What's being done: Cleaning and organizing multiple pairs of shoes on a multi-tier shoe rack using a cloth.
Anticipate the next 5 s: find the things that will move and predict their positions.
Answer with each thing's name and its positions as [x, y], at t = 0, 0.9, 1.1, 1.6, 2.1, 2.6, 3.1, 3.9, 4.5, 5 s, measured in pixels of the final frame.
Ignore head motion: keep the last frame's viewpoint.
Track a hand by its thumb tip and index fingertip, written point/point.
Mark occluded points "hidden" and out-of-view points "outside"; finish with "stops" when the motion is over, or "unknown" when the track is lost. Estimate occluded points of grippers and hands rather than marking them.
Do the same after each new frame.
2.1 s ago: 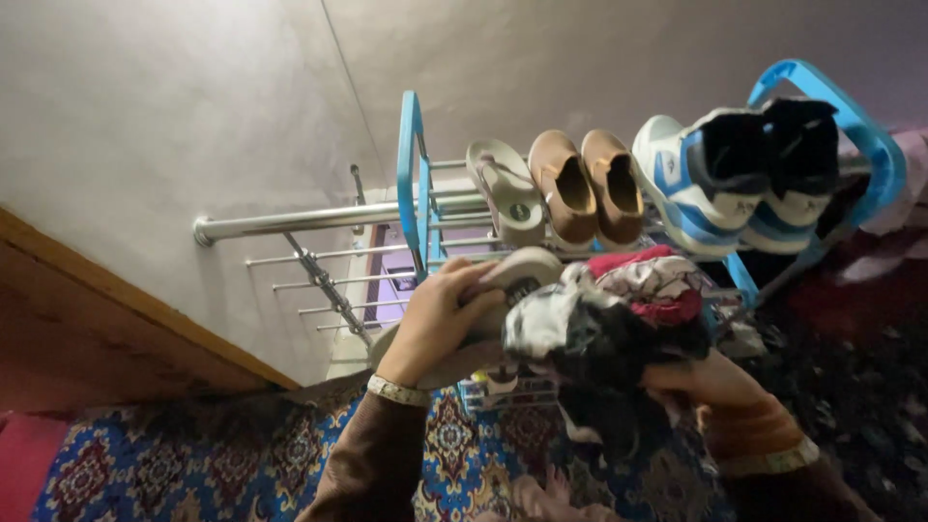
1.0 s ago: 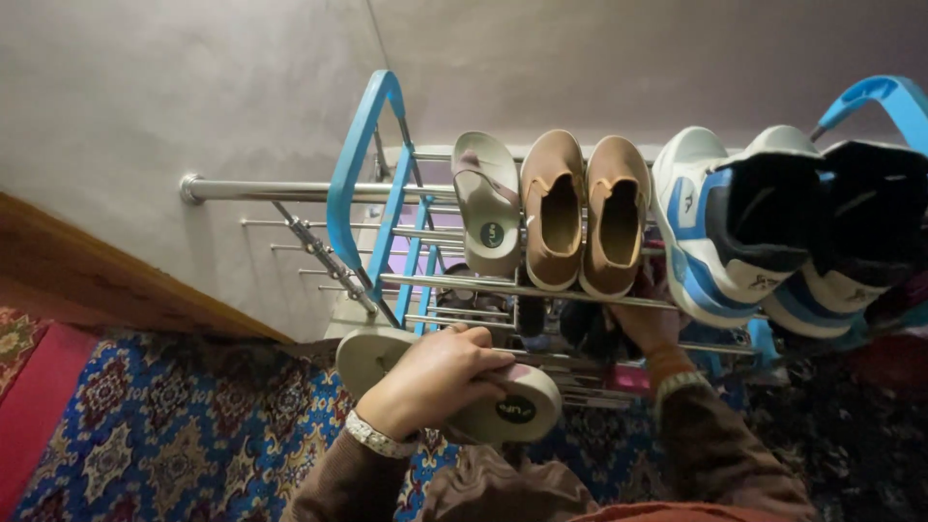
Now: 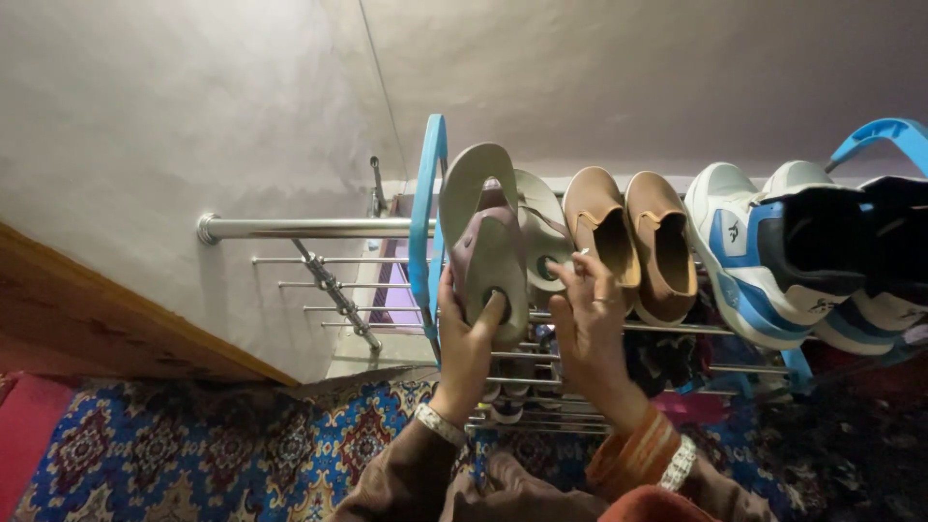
black, white and red cloth: [667, 355] [667, 355] [667, 355] [667, 355] [667, 355] [667, 355] [667, 355] [667, 355] [700, 394] [732, 415]
grey flip-flop with mauve straps: [483, 239] [478, 230] [474, 231] stops
left hand: [500, 295]/[463, 258] [472, 258]/[445, 226] [482, 258]/[437, 225] [505, 287]/[501, 254] [536, 311]/[537, 263] [538, 304]/[547, 272] [527, 307]/[540, 274] [589, 388]/[588, 365] [583, 393]/[570, 363] [584, 354]/[552, 323]
right hand: [556, 303]/[555, 267] [528, 311]/[527, 261] [523, 311]/[524, 262] [523, 305]/[526, 264] [601, 308]/[630, 252] [589, 305]/[616, 277] [600, 308]/[626, 281] [724, 366]/[733, 364] [629, 380]/[648, 306] [671, 432]/[687, 390]

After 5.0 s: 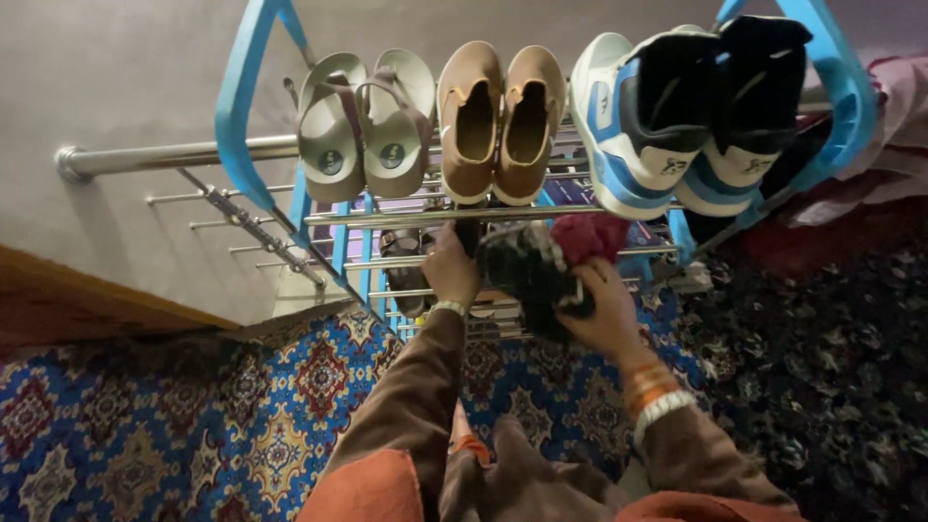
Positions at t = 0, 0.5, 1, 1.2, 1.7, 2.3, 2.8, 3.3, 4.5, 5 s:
black, white and red cloth: [548, 268] [559, 299] [528, 316] [529, 311] [540, 313] [654, 334] [740, 318] [760, 322] [672, 349] [604, 340]
dark-bristled shoe brush: [468, 236] [429, 287] [350, 217] [329, 188] [418, 187] [650, 272] [679, 221] [707, 215] [674, 225] [674, 225]
navy dotted sandal with buckle: hidden [512, 233] [512, 233] [512, 233] [512, 233] [512, 233] [512, 233] [512, 233] [494, 224] [528, 298]
left hand: [484, 252]/[450, 224] [453, 307]/[410, 290] [359, 243]/[312, 216] [345, 219]/[303, 190] [442, 214]/[399, 189] [640, 304]/[613, 255] [686, 233]/[647, 210] [696, 231]/[671, 207] [499, 254]/[489, 266] [508, 360]/[504, 353]
right hand: [560, 313]/[574, 270] [568, 349]/[584, 310] [543, 353]/[555, 311] [551, 345]/[567, 306] [560, 353]/[573, 309] [633, 368]/[663, 329] [729, 356]/[756, 322] [757, 360]/[775, 321] [702, 394]/[690, 342] [631, 363]/[646, 326]

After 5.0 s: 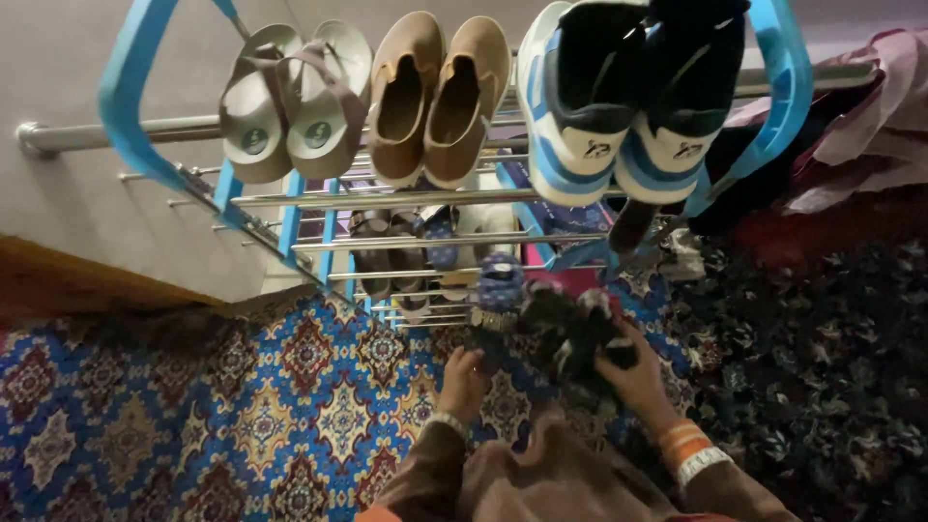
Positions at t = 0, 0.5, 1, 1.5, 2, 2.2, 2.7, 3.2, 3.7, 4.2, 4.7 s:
black, white and red cloth: [568, 336] [593, 311] [455, 320] [423, 355] [614, 291] [582, 281] [578, 302] [406, 388] [484, 355] [680, 481] [546, 517]
navy dotted sandal with buckle: [499, 290] [431, 310] [429, 376] [423, 392] [419, 347] [468, 361] [431, 322] [470, 290] [416, 287] [463, 338] [444, 401]
left hand: [475, 352]/[473, 345] [431, 398]/[437, 361] [436, 446]/[436, 353] [440, 441]/[428, 350] [376, 420]/[400, 340] [431, 417]/[441, 348] [404, 394]/[397, 324] [443, 394]/[443, 363] [409, 392]/[393, 318] [444, 412]/[427, 345] [411, 451]/[439, 394]
right hand: [598, 361]/[616, 323] [609, 330]/[605, 309] [485, 368]/[497, 319] [419, 408]/[444, 343] [641, 313]/[600, 283] [584, 316]/[597, 285] [596, 338]/[606, 307] [428, 434]/[428, 381] [493, 394]/[488, 340] [672, 503]/[650, 388] outside

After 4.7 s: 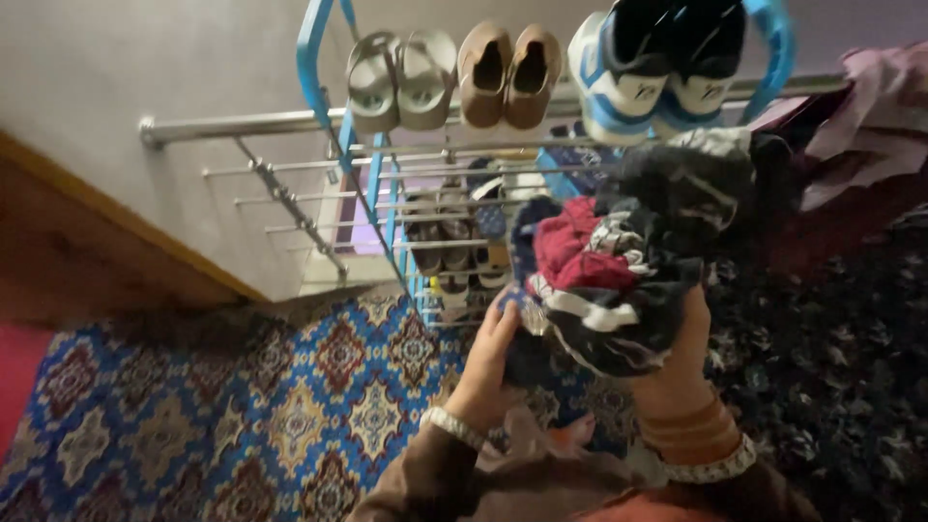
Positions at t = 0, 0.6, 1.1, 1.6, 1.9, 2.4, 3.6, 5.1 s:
black, white and red cloth: [652, 246] [646, 230] [711, 209] [656, 210] [742, 203] [512, 286] [560, 378] [615, 306]
navy dotted sandal with buckle: [532, 283] [502, 291] [547, 304] [529, 304] [450, 308] [438, 263] [514, 235] [612, 206]
left hand: [515, 304]/[526, 281] [474, 344]/[503, 286] [557, 348]/[544, 295] [547, 355]/[527, 298] [471, 343]/[460, 304] [450, 289]/[474, 278] [523, 268]/[528, 260] [599, 212]/[585, 207]
right hand: [690, 273]/[560, 288] [716, 246]/[647, 220] [807, 224]/[709, 192] [704, 224]/[622, 201] [632, 239]/[606, 223] [520, 322]/[533, 279] [559, 357]/[551, 334] [623, 279]/[614, 280]

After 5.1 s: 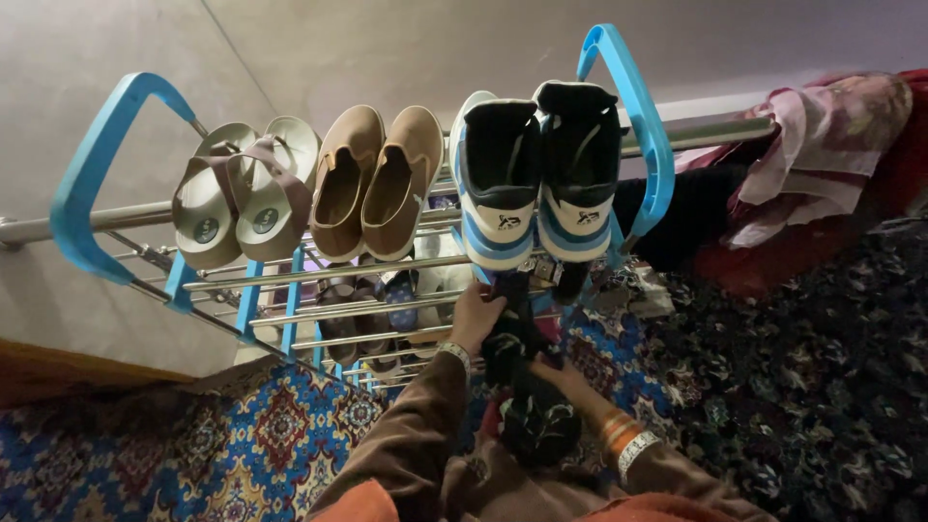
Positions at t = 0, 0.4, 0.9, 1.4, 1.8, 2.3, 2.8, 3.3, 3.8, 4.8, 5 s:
black, white and red cloth: [531, 391] [529, 354] [524, 351] [537, 350] [537, 352] [541, 350] [541, 375] [540, 392] [468, 392] [438, 417] [470, 401]
navy dotted sandal with buckle: [510, 297] [505, 291] [492, 292] [503, 288] [506, 289] [508, 291] [526, 279] stops
navy dotted sandal with buckle: [402, 297] [402, 297] [402, 297] [402, 297] [402, 297] [402, 297] [402, 297] [402, 297] [396, 300] [400, 332] [386, 363]
left hand: [503, 298]/[490, 289] [488, 306]/[496, 283] [488, 295]/[498, 286] [495, 312]/[495, 285] [503, 312]/[496, 278] [496, 302]/[493, 279] [518, 286]/[503, 281] [521, 282]/[510, 272] [410, 324]/[400, 317] [415, 363]/[418, 368] [403, 400]/[401, 386]
right hand: [535, 365]/[532, 357] [512, 322]/[530, 267] [495, 330]/[499, 275] [526, 340]/[544, 259] [515, 329]/[533, 260] [523, 337]/[540, 261] [539, 372]/[555, 295] [529, 386]/[535, 314] [464, 384]/[475, 338] [437, 404]/[456, 400] [470, 394]/[485, 388]

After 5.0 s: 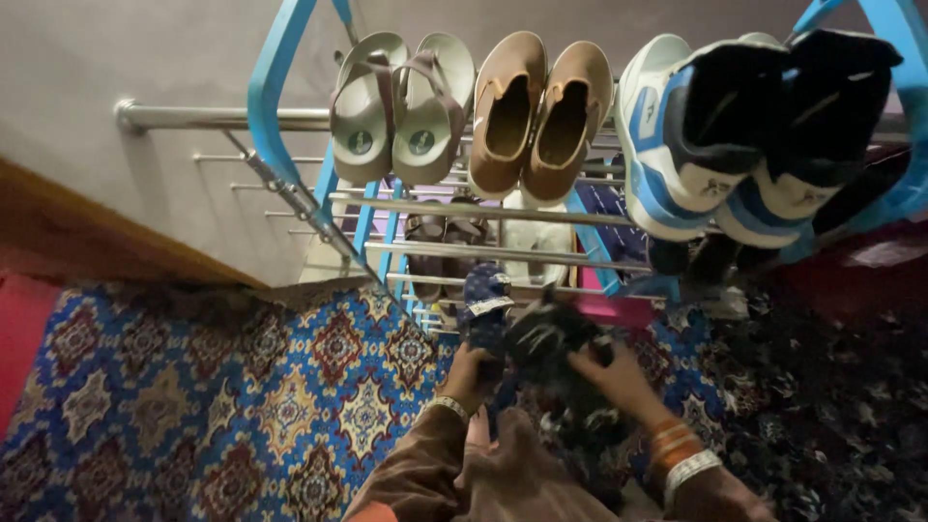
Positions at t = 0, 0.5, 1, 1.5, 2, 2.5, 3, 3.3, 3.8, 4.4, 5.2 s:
black, white and red cloth: [568, 370] [578, 394] [605, 451] [547, 435] [504, 430] outside [560, 341] [538, 357] [544, 355] [683, 255] [558, 389]
navy dotted sandal with buckle: [486, 316] [528, 337] [583, 346] [488, 334] [482, 334] [438, 339] [477, 399] [484, 457] [490, 412] [494, 412] [485, 404]
left hand: [490, 355]/[487, 340] [504, 358]/[556, 348] [549, 375]/[596, 370] [463, 357]/[520, 341] [453, 351]/[510, 352] [421, 354]/[448, 327] [499, 318]/[514, 309] [483, 449]/[539, 388] [506, 416]/[532, 355] [467, 392]/[533, 397] [475, 406]/[511, 366]
right hand: [571, 362]/[584, 359] [603, 408]/[604, 376] [603, 477]/[605, 422] [587, 464]/[591, 404] [519, 444]/[533, 399] outside/[506, 511] [534, 414]/[512, 394] [558, 404]/[545, 386] [552, 377]/[533, 352] [688, 257]/[692, 222] [537, 411]/[573, 322]

